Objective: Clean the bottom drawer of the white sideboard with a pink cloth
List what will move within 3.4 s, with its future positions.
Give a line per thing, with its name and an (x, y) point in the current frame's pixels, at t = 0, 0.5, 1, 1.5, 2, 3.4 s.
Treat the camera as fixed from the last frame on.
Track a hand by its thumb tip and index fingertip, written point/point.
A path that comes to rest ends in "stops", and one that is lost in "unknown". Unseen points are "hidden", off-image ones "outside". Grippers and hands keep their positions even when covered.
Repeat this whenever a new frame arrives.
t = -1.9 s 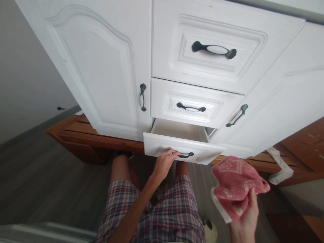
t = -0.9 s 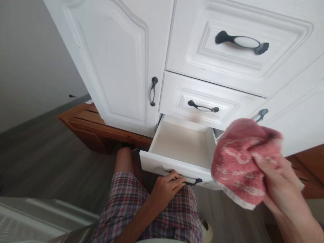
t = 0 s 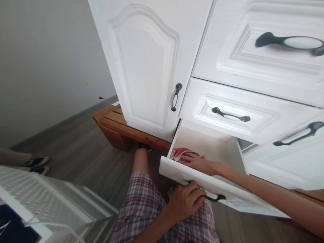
pink cloth: (182, 155) (183, 138) (185, 134) (180, 156) (191, 159) hidden
right hand: (186, 174)/(175, 168) (184, 144)/(180, 136) (180, 143)/(178, 134) (182, 172)/(172, 163) (196, 180)/(184, 170) unknown

